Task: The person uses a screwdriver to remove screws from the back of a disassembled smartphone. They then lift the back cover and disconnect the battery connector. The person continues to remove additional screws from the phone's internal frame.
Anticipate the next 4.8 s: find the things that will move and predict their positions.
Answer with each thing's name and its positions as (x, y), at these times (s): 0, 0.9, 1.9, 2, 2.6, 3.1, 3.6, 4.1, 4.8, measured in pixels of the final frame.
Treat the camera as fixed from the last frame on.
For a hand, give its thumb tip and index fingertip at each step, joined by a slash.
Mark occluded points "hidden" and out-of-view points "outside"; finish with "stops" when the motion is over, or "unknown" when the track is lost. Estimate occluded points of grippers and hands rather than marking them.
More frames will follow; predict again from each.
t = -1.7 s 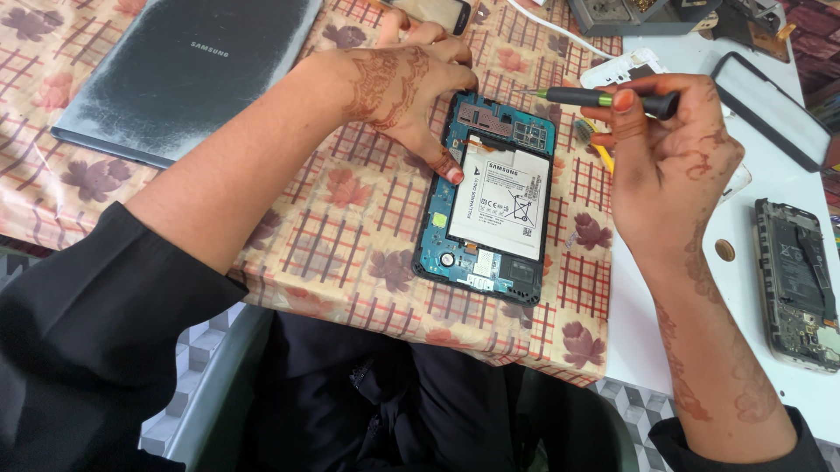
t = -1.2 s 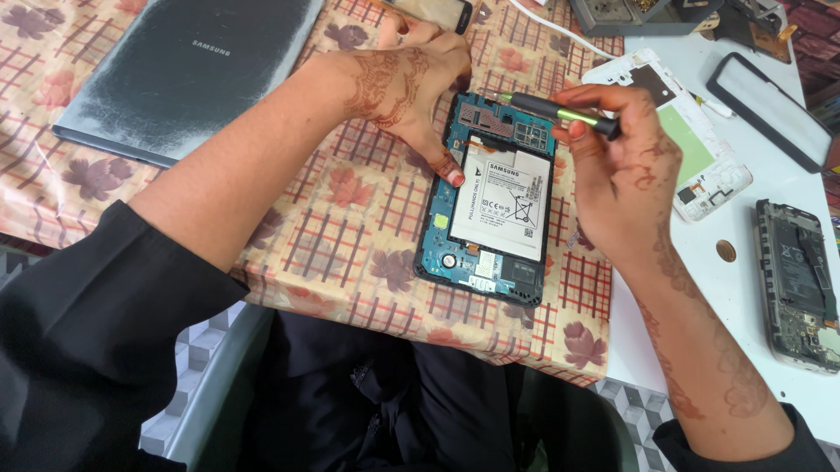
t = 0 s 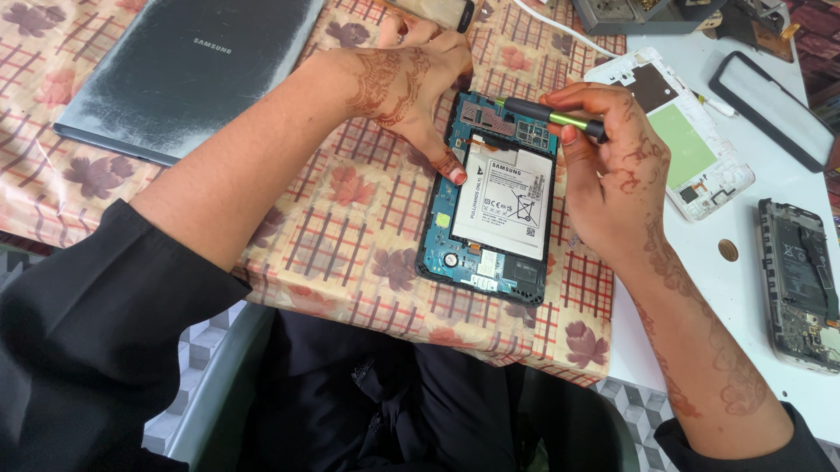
green and black precision screwdriver: (543, 114) (562, 100) (556, 104) (555, 105) (556, 104) (554, 103) (553, 103) (552, 106) (604, 118)
right hand: (565, 122)/(561, 112) (603, 93)/(603, 100) (600, 97)/(598, 111) (600, 96)/(598, 111) (601, 96)/(598, 109) (591, 102)/(596, 105) (591, 101)/(594, 100) (584, 100)/(594, 101) (651, 70)/(615, 101)

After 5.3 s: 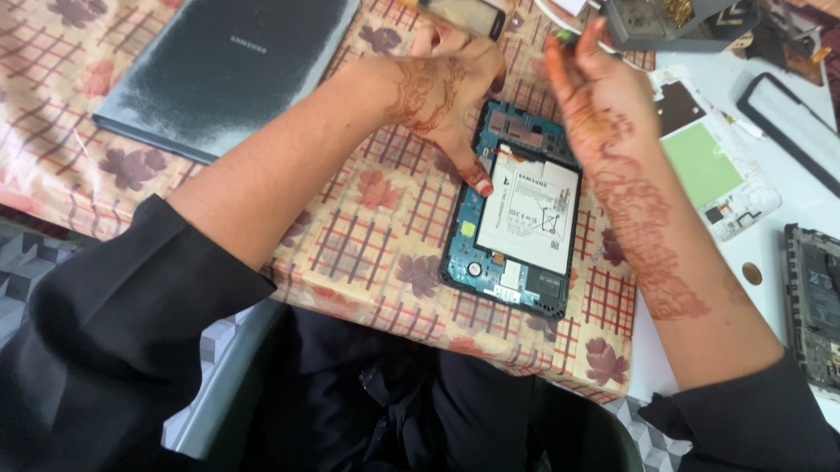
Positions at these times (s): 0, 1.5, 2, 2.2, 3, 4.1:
green and black precision screwdriver: (566, 38) (559, 44) (543, 40) (551, 46) (547, 44) (564, 49)
left hand: (469, 199)/(480, 79) (469, 196)/(474, 61) (469, 198)/(477, 62) (466, 194)/(486, 68) (462, 177)/(478, 101) (400, 80)/(429, 65)
right hand: (595, 23)/(571, 33) (545, 48)/(640, 6) (541, 44)/outside (559, 28)/outside (526, 62)/outside (548, 52)/outside

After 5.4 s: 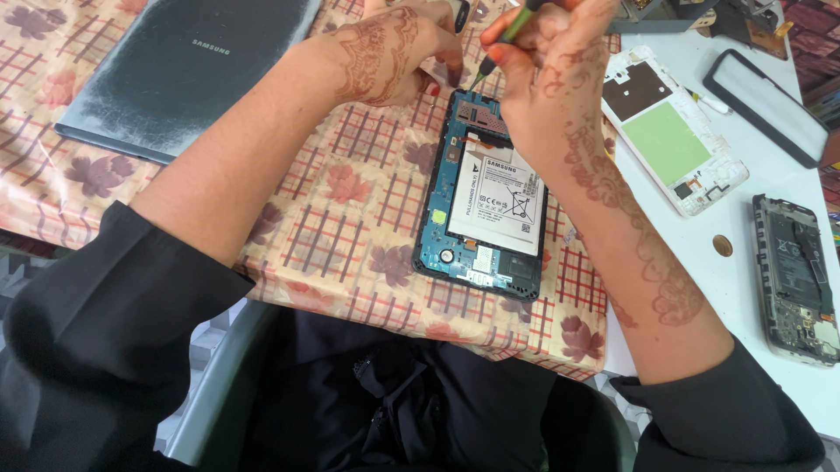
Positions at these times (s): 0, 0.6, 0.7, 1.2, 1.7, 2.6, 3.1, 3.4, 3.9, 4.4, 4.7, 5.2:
green and black precision screwdriver: (509, 34) (512, 34) (525, 35) (550, 41) (497, 54) (563, 36) (554, 49) stops
left hand: (419, 90)/(450, 73) (437, 81)/(448, 77) (431, 79)/(440, 70) (421, 90)/(452, 97) (400, 61)/(420, 42) (400, 76)/(446, 62) (414, 81)/(465, 89) (416, 79)/(464, 89) (417, 86)/(467, 86) (416, 87)/(468, 86) (419, 86)/(475, 81) (420, 90)/(477, 86)
right hand: (499, 39)/outside (482, 48)/outside (498, 40)/outside (541, 30)/outside (483, 57)/(564, 10) (565, 27)/outside (556, 39)/(625, 5) (554, 41)/(619, 5) (557, 40)/(623, 3) (557, 41)/(626, 5) (558, 42)/(630, 3) (553, 40)/outside

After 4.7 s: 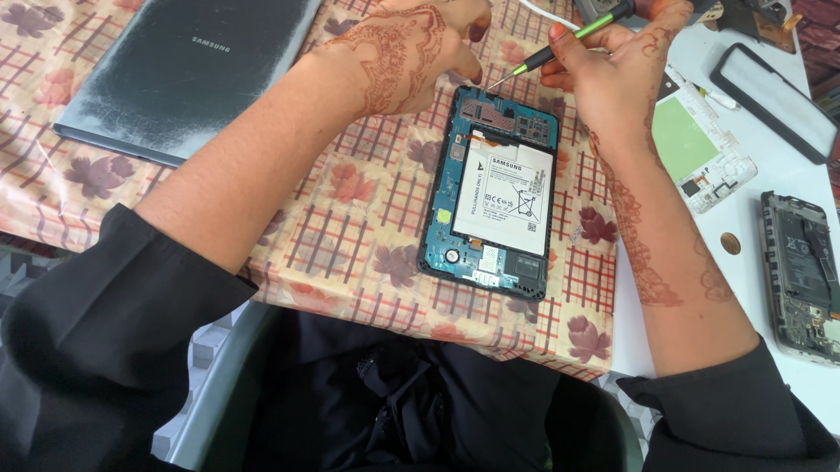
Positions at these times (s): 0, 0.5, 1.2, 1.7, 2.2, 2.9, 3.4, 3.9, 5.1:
green and black precision screwdriver: (562, 46) (559, 45) (548, 35) (531, 42) (544, 34) stops
left hand: (422, 82)/(478, 77) (423, 86)/(480, 82) (421, 86)/(476, 81) (413, 75)/(463, 74) (365, 58)/(379, 34) (369, 90)/(397, 81) (381, 93)/(393, 69) (387, 96)/(379, 70) (422, 98)/(444, 79)
right hand: (563, 37)/outside (559, 34)/outside (546, 24)/outside (503, 55)/outside (532, 51)/outside (539, 43)/outside stops

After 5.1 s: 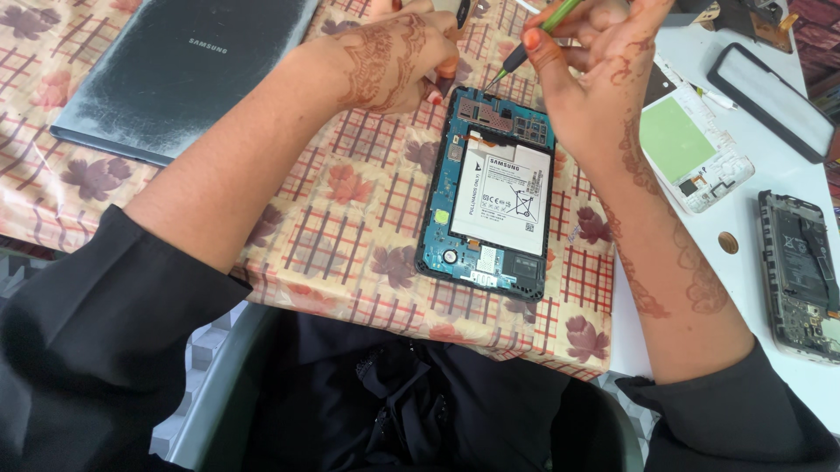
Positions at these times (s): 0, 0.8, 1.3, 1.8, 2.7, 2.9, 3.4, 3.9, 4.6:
green and black precision screwdriver: (534, 37) (531, 35) (524, 38) (531, 39) (524, 39) (537, 37) (546, 48) (522, 56) (600, 30)
left hand: (419, 100)/(441, 81) (422, 96)/(440, 74) (436, 84)/(456, 78) (421, 91)/(472, 95) (420, 98)/(472, 95) (419, 92)/(470, 95) (408, 74)/(461, 76) (404, 46)/(426, 44) (413, 63)/(457, 49)
right hand: (534, 39)/outside (529, 33)/outside (513, 38)/(572, 2) (527, 28)/(579, 3) (530, 42)/(576, 6) (528, 36)/(594, 5) (542, 37)/outside (516, 59)/(565, 23) (596, 25)/(607, 9)

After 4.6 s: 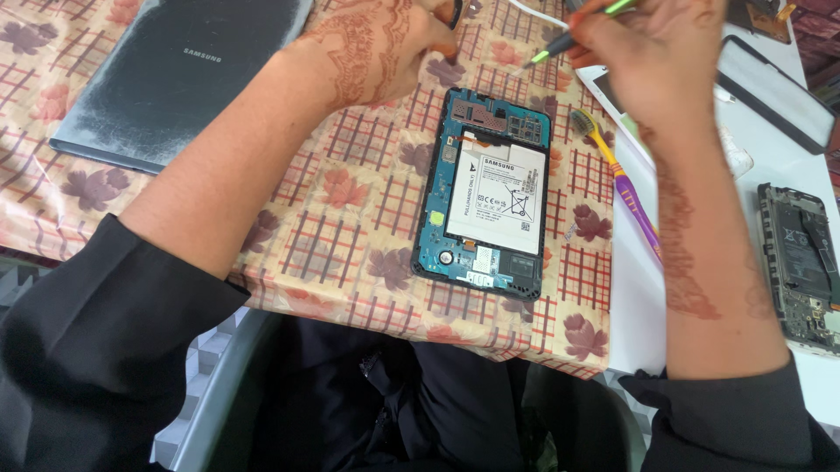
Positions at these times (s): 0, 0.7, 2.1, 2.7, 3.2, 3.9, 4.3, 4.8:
green and black precision screwdriver: (588, 26) (608, 46) (635, 26) (612, 28) (601, 31) (585, 45) stops
left hand: (405, 65)/(448, 50) (461, 117)/(492, 111) (464, 121)/(478, 99) stops
right hand: (584, 21)/(594, 5) (603, 48)/(622, 1) (646, 4)/outside (614, 30)/outside (611, 23)/(613, 16) (582, 42)/outside (594, 47)/outside (590, 54)/(608, 28)

